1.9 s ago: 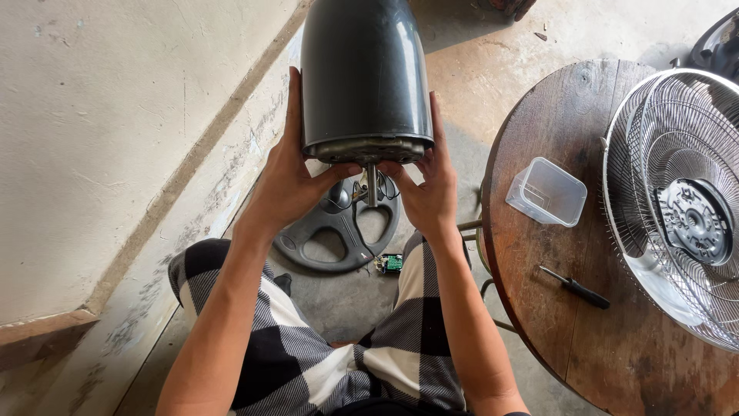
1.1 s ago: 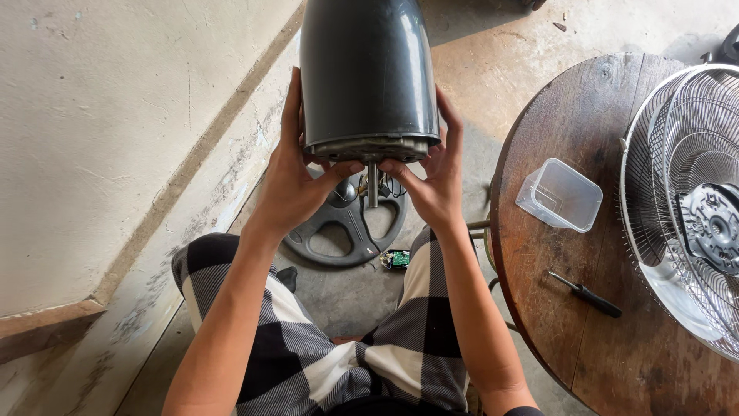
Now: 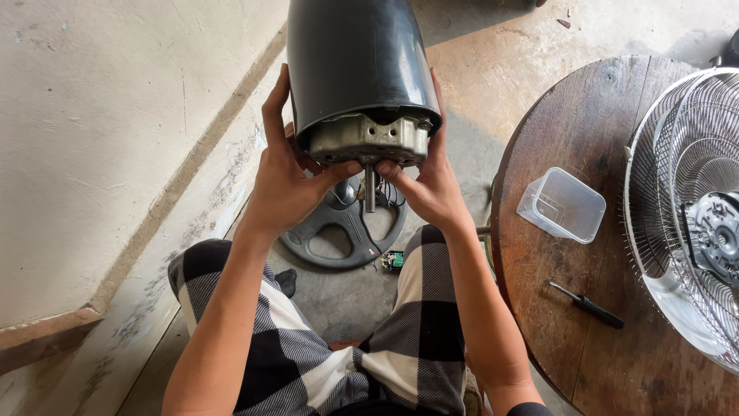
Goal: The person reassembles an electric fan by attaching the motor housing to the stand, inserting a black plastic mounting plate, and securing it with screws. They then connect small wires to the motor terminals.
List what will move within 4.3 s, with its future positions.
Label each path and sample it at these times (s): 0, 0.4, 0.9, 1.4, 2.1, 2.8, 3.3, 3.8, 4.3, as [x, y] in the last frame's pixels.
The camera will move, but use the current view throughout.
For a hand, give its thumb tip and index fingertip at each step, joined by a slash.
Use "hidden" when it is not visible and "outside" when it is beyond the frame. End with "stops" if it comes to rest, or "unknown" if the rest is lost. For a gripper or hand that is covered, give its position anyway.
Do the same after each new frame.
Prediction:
black plastic motor housing: [359, 55] [361, 56] [366, 52] [370, 64] [369, 65] [367, 68] [366, 73] [369, 45] [371, 17]
metal fan motor with shaft: [368, 140] [371, 147] [373, 145] [379, 152] [375, 151] [376, 154] [372, 160] [374, 149] [380, 147]
left hand: [363, 169]/[281, 73] [360, 180]/[289, 75] [363, 182]/[301, 87] [370, 177]/[311, 110] [365, 174]/[309, 129] [376, 180]/[308, 78] [367, 178]/[313, 93] [334, 113]/[305, 57] [325, 71]/[295, 11]
right hand: [374, 173]/[439, 87] [382, 190]/[437, 96] [379, 178]/[446, 110] [389, 170]/[439, 116] [389, 166]/[411, 131] [387, 169]/[432, 112] [376, 176]/[443, 103] [438, 83]/[434, 32] [417, 69]/outside

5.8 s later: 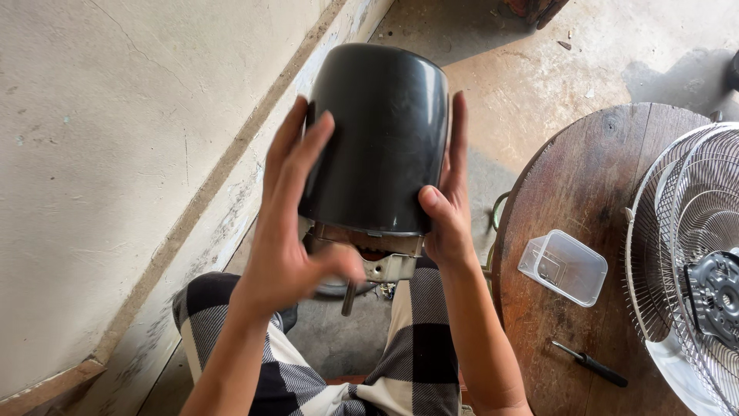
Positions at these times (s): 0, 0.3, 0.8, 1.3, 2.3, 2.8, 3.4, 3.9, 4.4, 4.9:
black plastic motor housing: [376, 139] [367, 155] [363, 171] [365, 175] [365, 158] [367, 162] [364, 158] [367, 156] [369, 153] [368, 145]
metal fan motor with shaft: [367, 257] [362, 260] [353, 274] [361, 282] [367, 263] [370, 255] [353, 255] [373, 251] [368, 249] [377, 240]
left hand: [376, 276]/[323, 122] [393, 290]/[350, 182] [394, 278]/[343, 206] [396, 268]/[339, 218] [399, 241]/[356, 202] [350, 259]/[290, 192] [344, 241]/[292, 190] [366, 249]/[291, 162] [334, 279]/[289, 131] [225, 216]/[310, 144]
right hand: [422, 196]/[463, 100] [416, 208]/[421, 112] [411, 228]/[419, 129] [418, 240]/[427, 142] [441, 181]/[396, 160] [395, 278]/[440, 168] [360, 256]/[445, 177] [386, 230]/[446, 183] [382, 242]/[452, 177] [387, 235]/[445, 163]

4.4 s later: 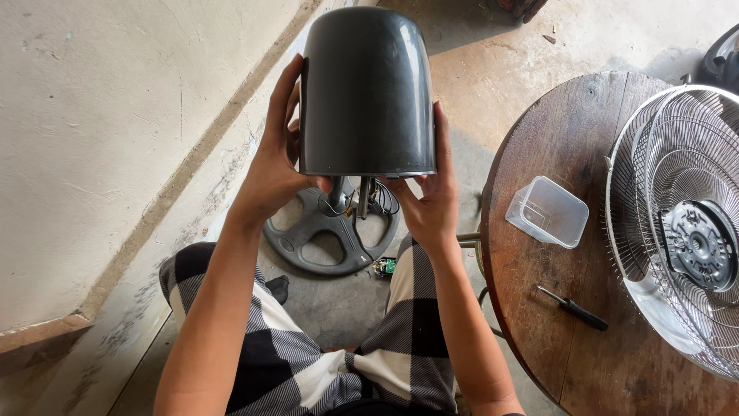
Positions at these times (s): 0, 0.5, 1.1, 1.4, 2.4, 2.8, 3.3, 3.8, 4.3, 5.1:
metal fan motor with shaft: [366, 183] [373, 180] [379, 177] [381, 177] [373, 166] [371, 171] [371, 170] [372, 176] [367, 165] [367, 165]
bundle of thin wires: [379, 201] [379, 201] [379, 201] [379, 201] [379, 201] [379, 201] [379, 201] [379, 201] [372, 224] [387, 201]
left hand: [335, 196]/[294, 64] [235, 133]/[312, 92] [284, 81]/[337, 71] [287, 75]/[338, 66] [351, 168]/[288, 97] [347, 158]/[295, 101] [347, 172]/[282, 94] [341, 176]/[313, 138] [331, 173]/[311, 160] [357, 175]/[358, 181]
right hand: [378, 178]/[442, 110] [384, 172]/[437, 96] [390, 165]/[441, 105] [398, 163]/[443, 114] [386, 162]/[432, 112] [385, 163]/[436, 119] [394, 181]/[444, 114] [386, 188]/[384, 171] [368, 193]/[374, 171] [371, 179]/[374, 165]

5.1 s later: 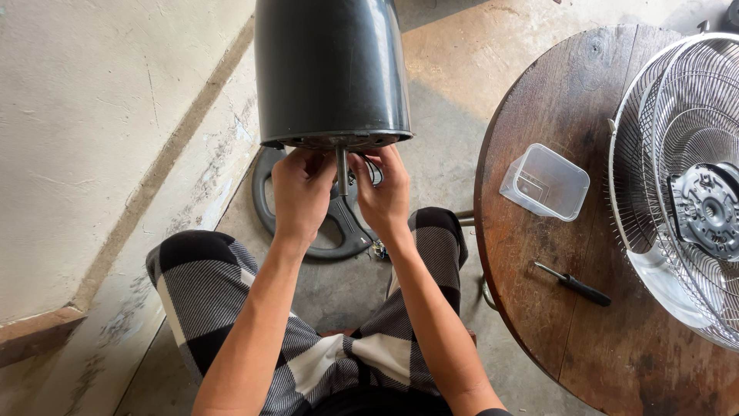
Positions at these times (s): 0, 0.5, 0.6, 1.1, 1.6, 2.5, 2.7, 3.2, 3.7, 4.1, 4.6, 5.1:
black plastic motor housing: [330, 60] [330, 60] [330, 60] [330, 60] [330, 60] [332, 49] [333, 46] [327, 53] [322, 60] [319, 60] [316, 66] [322, 63]
metal fan motor with shaft: [339, 142] [339, 142] [339, 142] [339, 142] [339, 142] [340, 123] [342, 119] [349, 128] [354, 131] [351, 129] [340, 137] [338, 139]
bundle of thin wires: [360, 176] [359, 171] [362, 170] [361, 167] [359, 168] [369, 161] [376, 159] [387, 185] [366, 155] [356, 162] [354, 169] [349, 184]
left hand: [338, 152]/[340, 158] [337, 151]/[329, 170] [335, 154]/[328, 166] [339, 151]/[333, 171] [336, 154]/[334, 170] [366, 162]/[355, 157] [367, 146]/[353, 160] [366, 165]/[373, 157] [355, 147]/[348, 149] [345, 140]/[334, 144] [344, 146]/[336, 150] [298, 188]/[250, 160]
right hand: [354, 156]/[355, 140] [352, 157]/[355, 144] [353, 157]/[354, 143] [355, 150]/[355, 136] [363, 151]/[368, 135] [399, 112]/[402, 54] [403, 107]/[403, 52] [401, 111]/[397, 44] [391, 117]/[394, 43] [391, 113]/[390, 47] [376, 130]/[393, 65] [381, 135]/[399, 64]

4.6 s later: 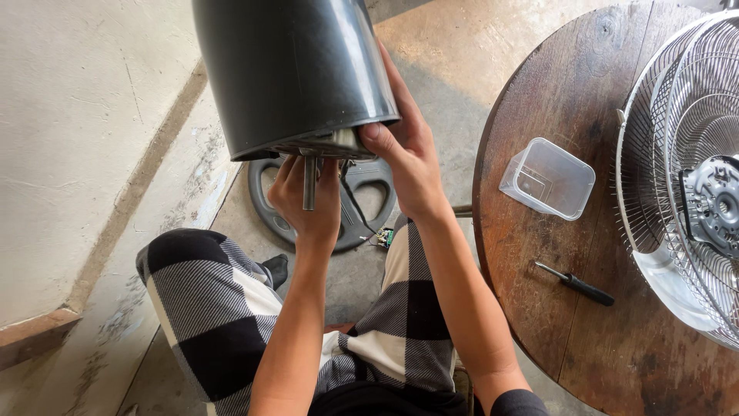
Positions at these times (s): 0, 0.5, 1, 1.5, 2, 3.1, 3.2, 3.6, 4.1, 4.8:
black plastic motor housing: [294, 66] [300, 66] [299, 68] [294, 65] [292, 48] [319, 29] [314, 38] [313, 57] [299, 76] [303, 82]
metal fan motor with shaft: [326, 144] [324, 145] [326, 144] [324, 150] [320, 145] [314, 143] [315, 153] [317, 155] [324, 171] [319, 170]
bundle of thin wires: [345, 171] [336, 196] stops
left hand: [334, 147]/[326, 151] [282, 199]/[228, 169] [318, 211]/[208, 83] [326, 194]/[206, 78] [241, 125]/[203, 9] [234, 58]/outside [235, 90]/outside [301, 208]/[242, 32] [323, 176]/[238, 70] [311, 181]/[235, 56]
right hand: [365, 136]/[383, 60] [369, 142]/[390, 58] [338, 169]/[392, 71] [337, 173]/[398, 81] [372, 184]/[403, 77] [389, 120]/[434, 44] [389, 132]/[433, 51] [322, 191]/[431, 95] [334, 171]/[418, 96] [330, 175]/[411, 88]

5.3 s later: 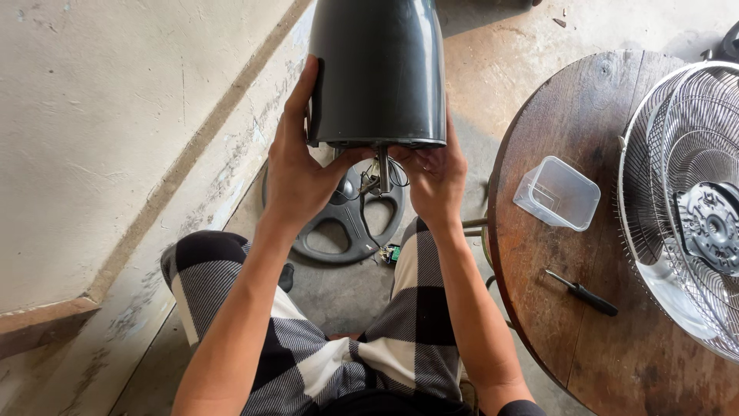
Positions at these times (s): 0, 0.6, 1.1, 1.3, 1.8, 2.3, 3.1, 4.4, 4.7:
metal fan motor with shaft: [382, 149] [384, 148] [364, 158] [360, 155] [365, 154] [364, 163] [372, 150] [376, 152] [377, 156]
left hand: [378, 158]/[313, 66] [369, 151]/[303, 69] [357, 151]/[296, 74] [349, 170]/[293, 50] [337, 174]/[292, 24] [339, 172]/[297, 38] [328, 171]/[307, 19] [362, 161]/[294, 31] [367, 154]/[296, 39]
right hand: [392, 152]/[437, 96] [393, 147]/[399, 122] [382, 151]/[397, 127] [373, 157]/[397, 121] [380, 164]/[438, 121] [346, 192]/[360, 203] [382, 164]/[445, 92] [381, 158]/[445, 85] [383, 154]/[426, 95]

